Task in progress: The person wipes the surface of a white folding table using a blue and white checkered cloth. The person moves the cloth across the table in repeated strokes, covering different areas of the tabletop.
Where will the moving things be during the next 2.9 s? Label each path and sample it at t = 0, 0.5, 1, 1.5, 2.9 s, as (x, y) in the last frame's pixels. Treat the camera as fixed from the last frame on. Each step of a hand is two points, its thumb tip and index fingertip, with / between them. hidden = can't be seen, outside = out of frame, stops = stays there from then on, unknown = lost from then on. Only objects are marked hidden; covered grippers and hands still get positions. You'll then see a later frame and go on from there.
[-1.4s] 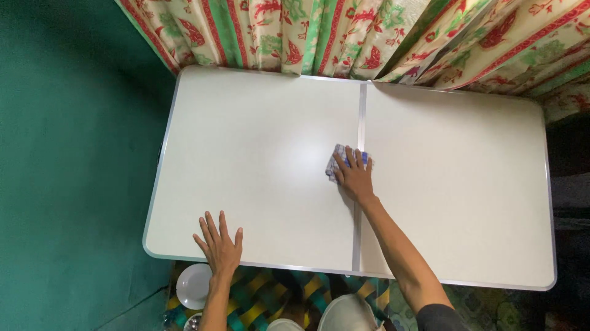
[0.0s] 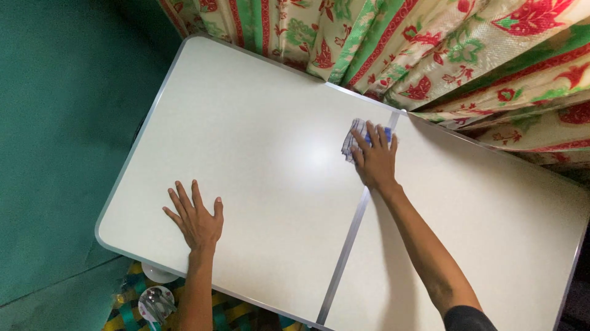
blue and white checkered cloth: (366, 140) (316, 231) (293, 178) (363, 119) (327, 167)
right hand: (350, 149)/(351, 132) (310, 248)/(298, 231) (281, 195)/(273, 179) (346, 126)/(347, 108) (315, 179)/(313, 159)

